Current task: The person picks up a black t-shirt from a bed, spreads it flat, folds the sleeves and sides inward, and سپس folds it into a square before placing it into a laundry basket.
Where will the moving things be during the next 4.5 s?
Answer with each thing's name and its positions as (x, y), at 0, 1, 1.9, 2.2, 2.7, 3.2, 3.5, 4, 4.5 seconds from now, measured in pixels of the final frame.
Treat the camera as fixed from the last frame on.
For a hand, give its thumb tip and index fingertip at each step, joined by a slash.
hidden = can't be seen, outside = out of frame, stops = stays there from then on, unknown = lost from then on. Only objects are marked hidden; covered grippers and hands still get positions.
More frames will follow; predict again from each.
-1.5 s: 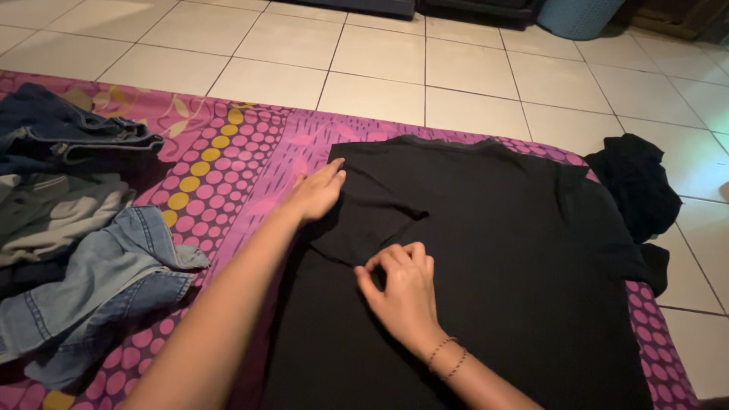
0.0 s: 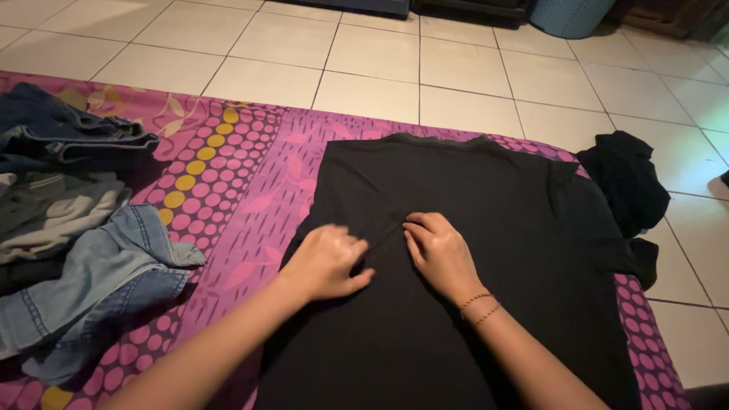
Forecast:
black t-shirt: (450, 290) (452, 293) (435, 301) (453, 301) (438, 297) (439, 300) (465, 314) (470, 315) (444, 301)
left hand: (372, 275)/(357, 254) (348, 270)/(334, 267) (343, 273)/(322, 252) (384, 254)/(358, 231) (458, 253)/(438, 221) (432, 225)/(406, 207) (420, 213)/(398, 200) (405, 218)/(386, 205) (503, 238)/(462, 218)
right hand: (407, 233)/(406, 225) (433, 219)/(428, 209) (568, 200)/(578, 192) (650, 267)/(629, 290) (635, 250)/(634, 245) (636, 265)/(631, 266) (665, 229)/(684, 185) (564, 275)/(571, 240) (603, 283)/(614, 276)

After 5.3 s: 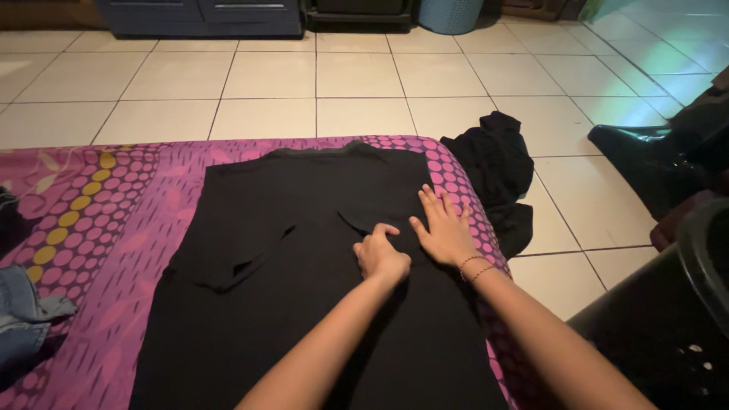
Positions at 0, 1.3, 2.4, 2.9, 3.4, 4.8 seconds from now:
black t-shirt: (322, 294) (316, 293) (303, 319) (307, 318) (340, 313) (341, 386)
left hand: (398, 265)/(389, 233) (391, 266)/(333, 205) (182, 295)/(174, 261) (185, 325)/(178, 279) outside/(248, 402) outside
right hand: (414, 222)/(424, 192) (390, 207)/(393, 179) (133, 244)/(132, 229) (210, 223)/(202, 203) (277, 238)/(284, 210) outside

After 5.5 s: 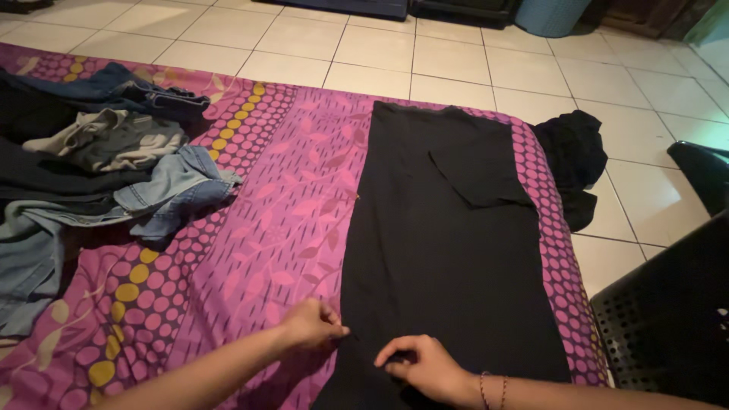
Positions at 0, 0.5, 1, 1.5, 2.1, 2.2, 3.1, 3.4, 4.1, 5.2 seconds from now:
black t-shirt: (444, 256) (444, 255) (443, 255) (441, 251) (439, 248) (441, 245) (445, 241) (443, 247) (445, 249) (442, 227)
left hand: (346, 328)/(336, 333) (342, 354)/(329, 342) (324, 359)/(317, 350) outside/(295, 399) (334, 255)/(321, 262) (349, 237)/(336, 248) (353, 257)/(339, 262) (347, 266)/(337, 273) (342, 275)/(336, 277) (337, 261)/(320, 271)
right hand: (390, 370)/(382, 368) (388, 404)/(383, 403) outside outside (416, 189)/(419, 197) (413, 191)/(418, 197) (406, 246)/(411, 255) (411, 253)/(407, 263) (411, 266)/(407, 276) (407, 226)/(419, 249)

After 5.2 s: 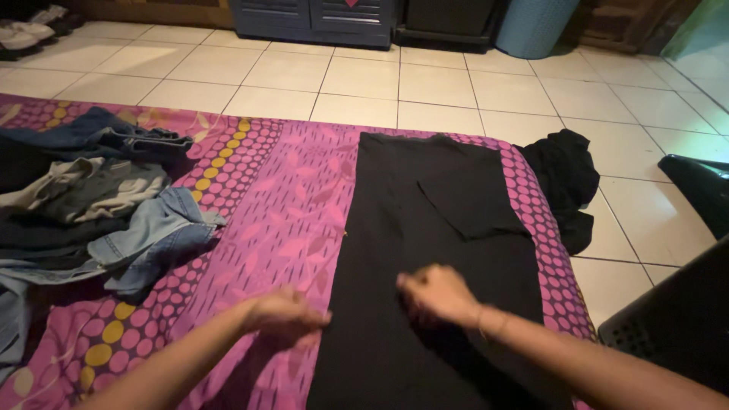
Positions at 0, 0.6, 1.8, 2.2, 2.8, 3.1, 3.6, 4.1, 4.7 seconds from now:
black t-shirt: (435, 279) (430, 248) (426, 238) (423, 255) (431, 247) (422, 243) (409, 242) (410, 261) (414, 303)
left hand: (325, 322)/(306, 334) (348, 224)/(341, 231) (344, 218)/(333, 233) (424, 211)/(402, 205) (426, 197)/(413, 203) (397, 188)/(390, 195) (380, 208)/(371, 210) (349, 280)/(325, 273) (331, 368)/(316, 350)
right hand: (398, 281)/(413, 304) (372, 195)/(380, 177) (473, 146)/(485, 139) (497, 197)/(507, 205) (492, 186)/(501, 179) (466, 169)/(469, 156) (424, 185)/(431, 170) (477, 285)/(497, 265) outside/(525, 407)

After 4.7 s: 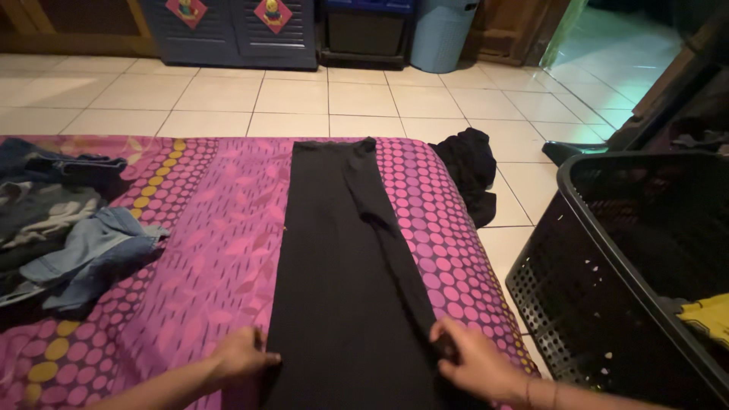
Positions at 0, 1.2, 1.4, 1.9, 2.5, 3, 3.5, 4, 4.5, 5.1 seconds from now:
black t-shirt: (344, 279) (341, 277) (339, 277) (339, 279) (338, 273) (339, 283) (343, 294) (343, 319) (346, 337) (351, 327)
left hand: (277, 354)/(261, 343) (358, 229)/(347, 220) (351, 244)/(343, 220) (347, 289)/(347, 257) (266, 359)/(296, 333) outside (292, 338)/(300, 347) (289, 380)/(296, 376) (305, 252)/(292, 268) (362, 222)/(342, 220)
right hand: (441, 364)/(435, 340) outside outside (415, 399)/(406, 393) (425, 391)/(394, 380) (420, 405)/(386, 404) (417, 332)/(392, 349) (428, 376)/(427, 387) (416, 292)/(417, 306) (384, 240)/(390, 235)

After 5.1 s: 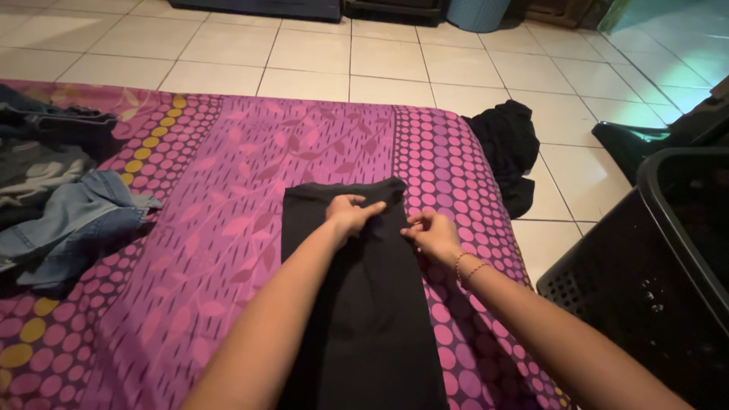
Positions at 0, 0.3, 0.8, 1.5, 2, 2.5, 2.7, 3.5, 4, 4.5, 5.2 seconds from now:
black t-shirt: (359, 325) (359, 324) (357, 323) (355, 325) (359, 323) (378, 247) (381, 245) (370, 251) (366, 248) (365, 249) (369, 272)
left hand: (381, 206)/(358, 201) (361, 203)/(353, 205) (366, 194)/(365, 195) (302, 176)/(289, 175) (299, 186)/(290, 193) (314, 114)/(314, 111) (316, 145)/(311, 137) (309, 285)/(296, 304) (299, 297)/(292, 300) (295, 311)/(297, 318) (300, 373)/(314, 362)
right hand: (405, 230)/(412, 224) (409, 230)/(415, 226) (398, 191)/(397, 183) (414, 179)/(420, 177) (409, 186)/(407, 191) (433, 113)/(436, 103) (446, 128)/(442, 125) (433, 327)/(440, 320) (436, 338)/(438, 343) (429, 334)/(425, 339) (435, 374)/(440, 370)

